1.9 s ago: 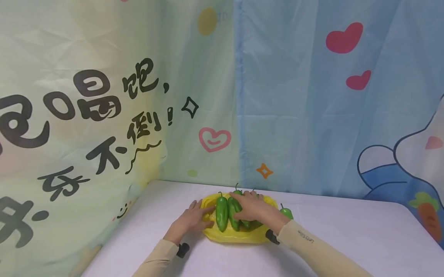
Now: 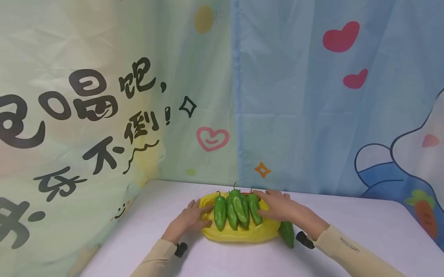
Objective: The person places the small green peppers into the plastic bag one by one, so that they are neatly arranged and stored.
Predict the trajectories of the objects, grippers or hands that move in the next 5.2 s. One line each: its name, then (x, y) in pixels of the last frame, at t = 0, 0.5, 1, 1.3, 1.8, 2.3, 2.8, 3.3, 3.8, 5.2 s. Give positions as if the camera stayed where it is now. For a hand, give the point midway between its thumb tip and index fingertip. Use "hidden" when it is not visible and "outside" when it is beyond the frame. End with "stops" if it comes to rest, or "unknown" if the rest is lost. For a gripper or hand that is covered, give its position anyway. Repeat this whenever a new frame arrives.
right hand: (260, 201) (268, 203) (276, 208) (278, 210) (281, 214) (282, 218) stops

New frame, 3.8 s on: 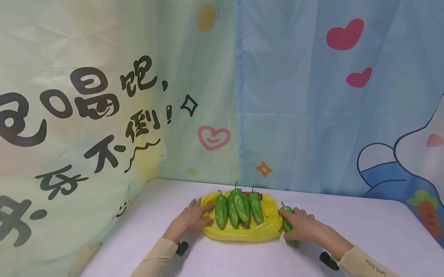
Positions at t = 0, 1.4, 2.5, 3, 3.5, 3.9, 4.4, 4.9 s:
small green pepper: (289, 225) (290, 224) (291, 219) (289, 213) (288, 212) (284, 211) (277, 208) (269, 205)
right hand: (284, 221) (286, 219) (287, 214) (286, 210) (284, 209) (281, 208) (275, 205) (266, 202)

